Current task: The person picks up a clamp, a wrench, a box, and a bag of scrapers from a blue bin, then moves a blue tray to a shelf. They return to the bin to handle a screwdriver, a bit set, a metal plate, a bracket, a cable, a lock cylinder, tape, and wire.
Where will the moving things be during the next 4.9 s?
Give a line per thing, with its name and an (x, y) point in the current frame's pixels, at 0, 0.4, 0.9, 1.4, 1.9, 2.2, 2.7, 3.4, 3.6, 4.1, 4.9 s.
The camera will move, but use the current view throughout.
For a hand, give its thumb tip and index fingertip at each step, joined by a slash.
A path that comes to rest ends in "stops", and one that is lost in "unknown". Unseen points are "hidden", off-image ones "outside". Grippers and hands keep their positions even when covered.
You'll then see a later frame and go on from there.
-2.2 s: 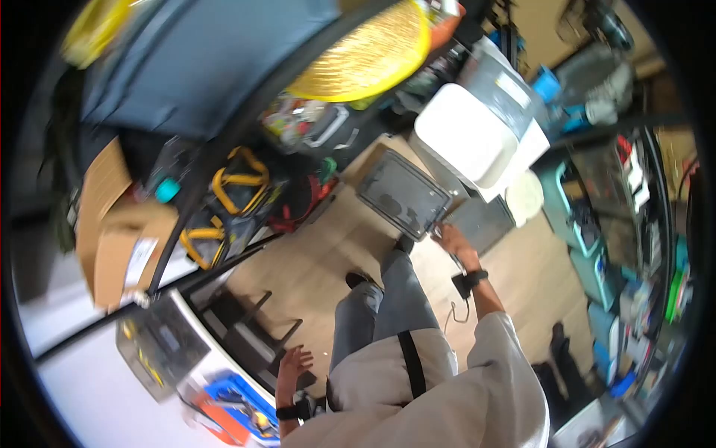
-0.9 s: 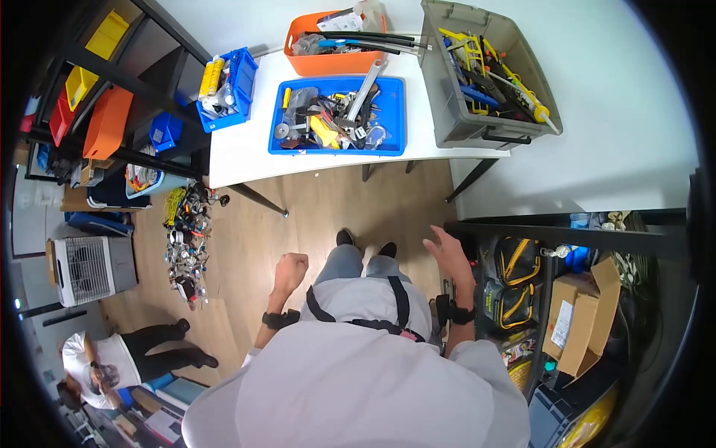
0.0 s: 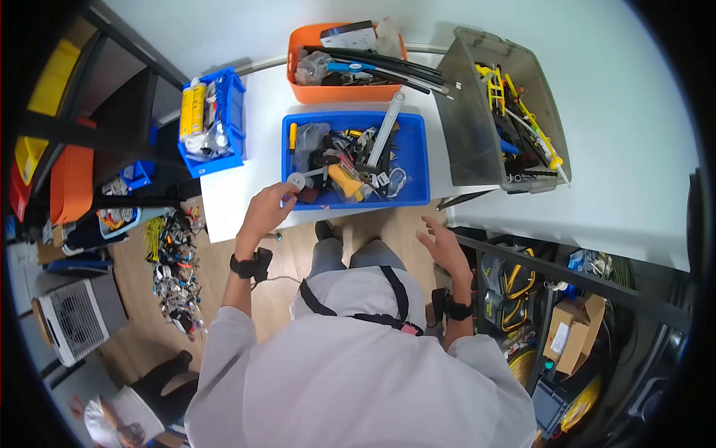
black metal screw clamp: (321, 168) (329, 156) (322, 165) (317, 155) (337, 132) (342, 126) (336, 114) (345, 127) (352, 115) (355, 61) (345, 73)
left hand: (292, 199)/(294, 192) (325, 164)/(326, 156) (317, 175)/(319, 170) (309, 155)/(308, 150) (315, 131)/(311, 124) (317, 127)/(314, 116) (306, 112)/(300, 101) (320, 115)/(316, 117) (319, 120)/(316, 116) (277, 150)/(268, 141) (268, 156)/(262, 152)
right hand: (418, 235)/(424, 218) (430, 215)/(437, 201) (427, 184)/(431, 172) (401, 168)/(405, 154) (367, 140)/(363, 138) (370, 133)/(363, 128) (375, 137)/(376, 109) (379, 125)/(359, 106) (363, 129)/(362, 107) (353, 72)/(362, 60) (346, 81)/(347, 61)

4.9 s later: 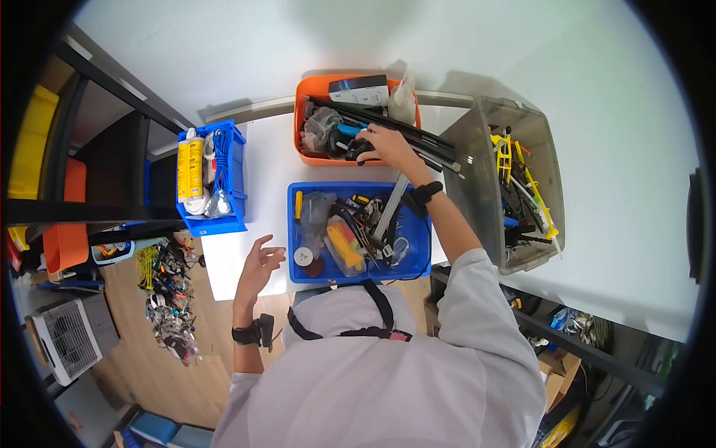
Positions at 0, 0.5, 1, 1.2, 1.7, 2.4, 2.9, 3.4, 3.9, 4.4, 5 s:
black metal screw clamp: (358, 147) (342, 148) (339, 147) (348, 142) stops
large silver adjustable wrench: (389, 209) (389, 209) (389, 209) (389, 209) (394, 207) (390, 208) (403, 212) (427, 231) (452, 233) (461, 246) (430, 261)
right hand: (360, 160)/(361, 135) (333, 146)/(343, 134) (328, 128)/(346, 128) (318, 124)/(336, 126) (411, 158)/(406, 145) (397, 177)/(407, 181) (414, 184)/(423, 189) (436, 212)/(444, 213) (461, 220)/(471, 222) (537, 236)/(537, 237) (513, 236)/(509, 234)

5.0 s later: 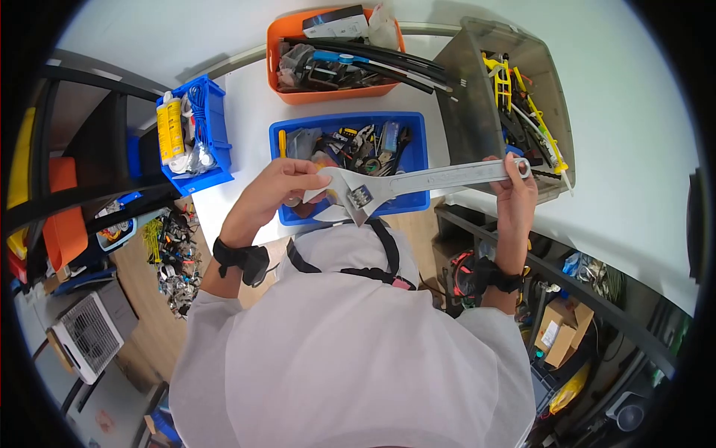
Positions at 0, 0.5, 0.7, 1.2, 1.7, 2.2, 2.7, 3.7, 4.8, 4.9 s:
large silver adjustable wrench: (414, 183) (398, 204) (399, 208) (413, 214) (523, 154) (527, 138) (517, 131) stops
black adjustable wrench: (401, 148) (401, 148) (401, 148) (401, 148) (401, 148) (401, 148) (401, 148) (401, 148) (393, 164) (393, 165)
left hand: (324, 180)/(319, 188) (307, 183)/(302, 192) (316, 184)/(312, 194) (334, 168)/(331, 177) (332, 129)/(335, 119) (321, 149)/(319, 134) (326, 153)/(327, 141) (324, 157)/(324, 146) (265, 190)/(264, 180) (264, 193)/(262, 183)
right hand: (514, 156)/(510, 155) (497, 193)/(495, 195) (459, 227)/(468, 204) (431, 227)/(443, 214) (525, 200)/(530, 199) (526, 157)/(534, 160) (515, 151)/(525, 150) (556, 170)/(561, 167) (383, 162)/(396, 165) (387, 160)/(399, 163)

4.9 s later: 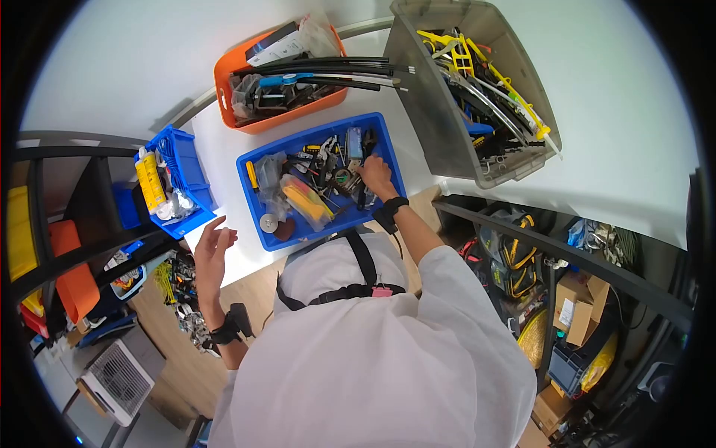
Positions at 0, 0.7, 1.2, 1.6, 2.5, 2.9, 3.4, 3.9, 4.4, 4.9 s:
black adjustable wrench: (365, 170) (372, 170) (329, 199) (312, 216) (495, 134) (495, 110) (487, 92) (478, 104) (478, 104) hidden
left hand: (226, 229)/(226, 218) (234, 222)/(234, 210) (247, 200)/(260, 188) (250, 192)/(258, 189) (334, 176)/(327, 159) (345, 177)/(334, 162) (345, 182)/(337, 166) (349, 179)/(341, 167) (303, 168)/(299, 157) (245, 189)/(241, 166)
right hand: (356, 167)/(369, 167) (367, 171)/(367, 175) (331, 216)/(328, 213) (314, 232)/(319, 222) (502, 158)/(510, 139) (508, 121)/(508, 107) (500, 105)/(501, 100) (507, 113)/(509, 112) (533, 107)/(533, 106) (439, 141)/(443, 131)

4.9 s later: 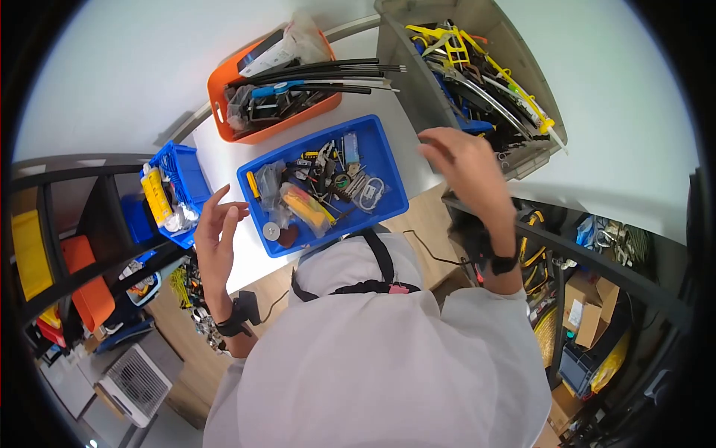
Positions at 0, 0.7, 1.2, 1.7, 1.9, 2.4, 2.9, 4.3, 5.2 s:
small clear box with blue label: (350, 148) (349, 145) (332, 161) (267, 230) (260, 228) (243, 231) (236, 238) (238, 240) (158, 217)
left hand: (233, 209)/(229, 186) (200, 244)/(197, 226) (223, 231)/(221, 213) (249, 247)/(239, 200) (242, 242)/(231, 204) (232, 252)/(212, 216) (228, 263)/(202, 235) (233, 265)/(212, 222) (166, 219)/(157, 223)
right hand: (423, 150)/(428, 137) (339, 157)/(354, 153) (339, 170)/(345, 168) (287, 241)/(282, 226) (275, 244)/(274, 218) (267, 249)/(245, 210) (262, 246)/(237, 212) (254, 256)/(241, 223) (254, 245)/(237, 219)

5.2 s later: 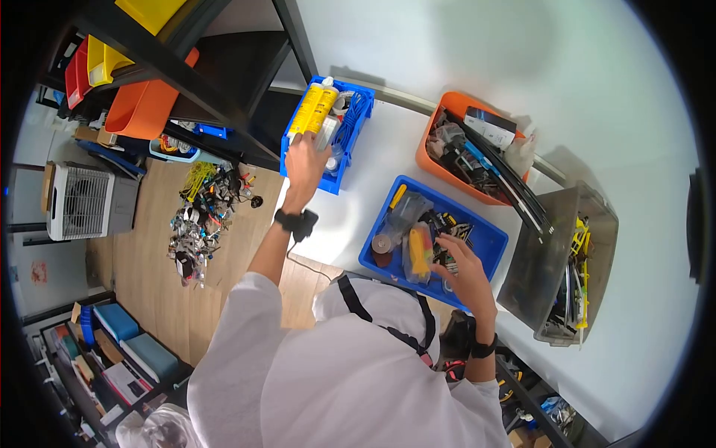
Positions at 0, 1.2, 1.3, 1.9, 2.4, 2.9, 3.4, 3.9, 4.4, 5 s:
left hand: (330, 147)/(316, 138) (323, 141)/(320, 128) (323, 143)/(318, 130) (330, 148)/(324, 136) (324, 140)/(326, 132) (328, 137)/(333, 131) (303, 145)/(301, 133) (383, 212)/(381, 204) (384, 258)/(392, 241) (384, 256)/(394, 248)
right hand: (433, 268)/(442, 239) (444, 263)/(450, 240) (444, 263)/(451, 240) (442, 266)/(448, 244) (440, 267)/(448, 246) (441, 268)/(447, 246) (469, 268)/(478, 251) (497, 284)/(507, 272) (503, 310)/(513, 302) (500, 307)/(509, 298)

